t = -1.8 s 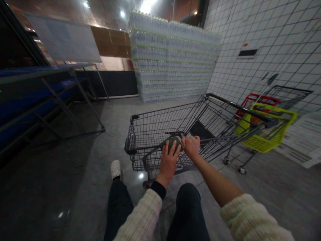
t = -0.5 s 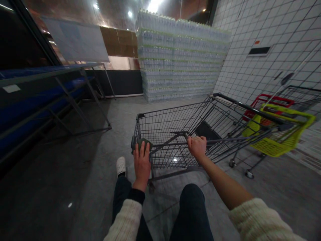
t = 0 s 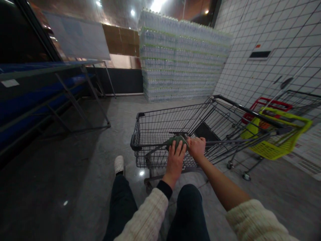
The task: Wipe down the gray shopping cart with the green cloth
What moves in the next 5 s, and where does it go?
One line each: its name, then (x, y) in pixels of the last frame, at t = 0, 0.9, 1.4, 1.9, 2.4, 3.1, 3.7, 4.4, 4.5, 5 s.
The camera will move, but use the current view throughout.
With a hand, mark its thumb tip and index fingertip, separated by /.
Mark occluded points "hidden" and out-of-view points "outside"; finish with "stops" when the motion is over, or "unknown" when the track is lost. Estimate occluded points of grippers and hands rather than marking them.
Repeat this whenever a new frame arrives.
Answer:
green cloth: (176, 143) (178, 142) (151, 143) (153, 144) (170, 144) (142, 144) (140, 145) (162, 144) (146, 144) (177, 143)
left hand: (176, 156)/(183, 145) (176, 155)/(183, 144) (153, 154)/(156, 140) (153, 156)/(158, 143) (172, 154)/(178, 142) (146, 155)/(150, 142) (143, 157)/(147, 144) (163, 158)/(169, 145) (148, 158)/(152, 144) (177, 155)/(183, 144)

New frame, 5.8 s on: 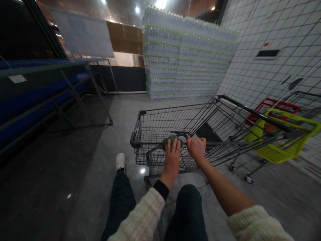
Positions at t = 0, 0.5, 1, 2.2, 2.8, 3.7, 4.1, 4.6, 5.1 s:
green cloth: (172, 142) (134, 141) (177, 141) (134, 141) (157, 143) (142, 144) (165, 142) (136, 142) (133, 146)
left hand: (172, 154)/(179, 141) (137, 156)/(140, 139) (178, 156)/(186, 145) (138, 154)/(140, 139) (157, 156)/(163, 144) (147, 156)/(151, 142) (167, 154)/(173, 141) (141, 156)/(145, 141) (143, 156)/(132, 145)

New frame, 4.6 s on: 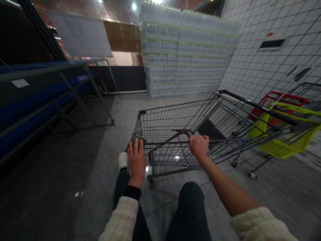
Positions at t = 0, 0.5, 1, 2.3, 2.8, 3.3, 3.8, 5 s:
green cloth: (135, 142) (133, 146) (161, 144) (171, 158) (165, 149) (145, 148) (156, 148) (154, 147)
left hand: (141, 155)/(144, 140) (144, 155)/(132, 144) (165, 154)/(166, 142) (168, 167)/(167, 151) (168, 160)/(166, 146) (145, 150)/(141, 148) (157, 151)/(153, 145) (154, 151)/(158, 147)

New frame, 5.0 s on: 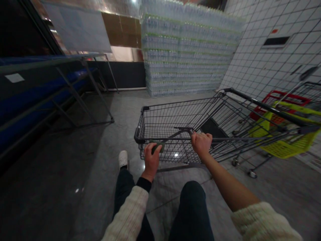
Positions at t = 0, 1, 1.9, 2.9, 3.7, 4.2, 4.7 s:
green cloth: (157, 147) (169, 154) (182, 146) (166, 179) (173, 183) (171, 193) (177, 181)
left hand: (156, 151)/(161, 147) (170, 157)/(176, 155) (182, 152)/(188, 150) (160, 166)/(165, 169) (174, 193)/(177, 191) (165, 169)/(165, 172) (172, 185)/(176, 174)
right hand: (194, 133)/(194, 140) (194, 133)/(193, 139) (194, 133)/(194, 139) (174, 174)/(175, 175) (172, 174)/(171, 175) (173, 193)/(168, 186) (174, 173)/(172, 172)

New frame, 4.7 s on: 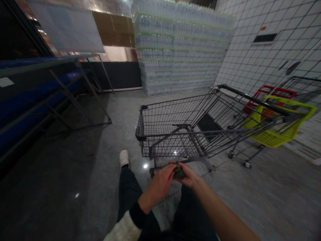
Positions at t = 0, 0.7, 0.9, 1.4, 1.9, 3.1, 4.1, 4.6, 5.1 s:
green cloth: (178, 171) (146, 143) (146, 148) (153, 140) (154, 147) (170, 142) (172, 154) (165, 150) (167, 142)
left hand: (173, 175)/(176, 165) (144, 151)/(149, 145) (145, 152)/(151, 148) (151, 148)/(158, 143) (153, 152)/(159, 149) (171, 148)/(175, 146) (174, 156)/(177, 154) (167, 155)/(170, 154) (169, 146)/(173, 144)
right hand: (174, 165)/(172, 164) (196, 129)/(193, 128) (193, 129)/(195, 136) (191, 129)/(191, 132) stops

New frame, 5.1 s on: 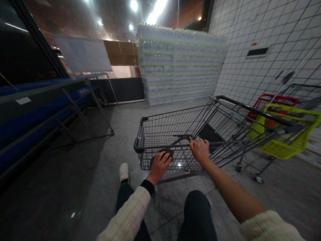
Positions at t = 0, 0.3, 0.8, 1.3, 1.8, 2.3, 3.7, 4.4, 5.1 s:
green cloth: (166, 155) (156, 166) (145, 157) (143, 156) (145, 160) (149, 164) (164, 156) (176, 154) (180, 155)
left hand: (168, 159)/(172, 157) (157, 170)/(161, 169) (144, 163)/(150, 160) (140, 164)/(147, 160) (143, 168)/(150, 163) (147, 169)/(153, 166) (165, 162)/(168, 161) (177, 160)/(181, 159) (180, 162)/(184, 161)
right hand: (191, 140)/(192, 146) (191, 140)/(192, 147) (189, 142)/(190, 147) (185, 142)/(190, 149) (185, 142)/(189, 148) (185, 141)/(188, 147) (186, 144)/(189, 144) (188, 141)/(191, 147) (190, 140)/(191, 146)

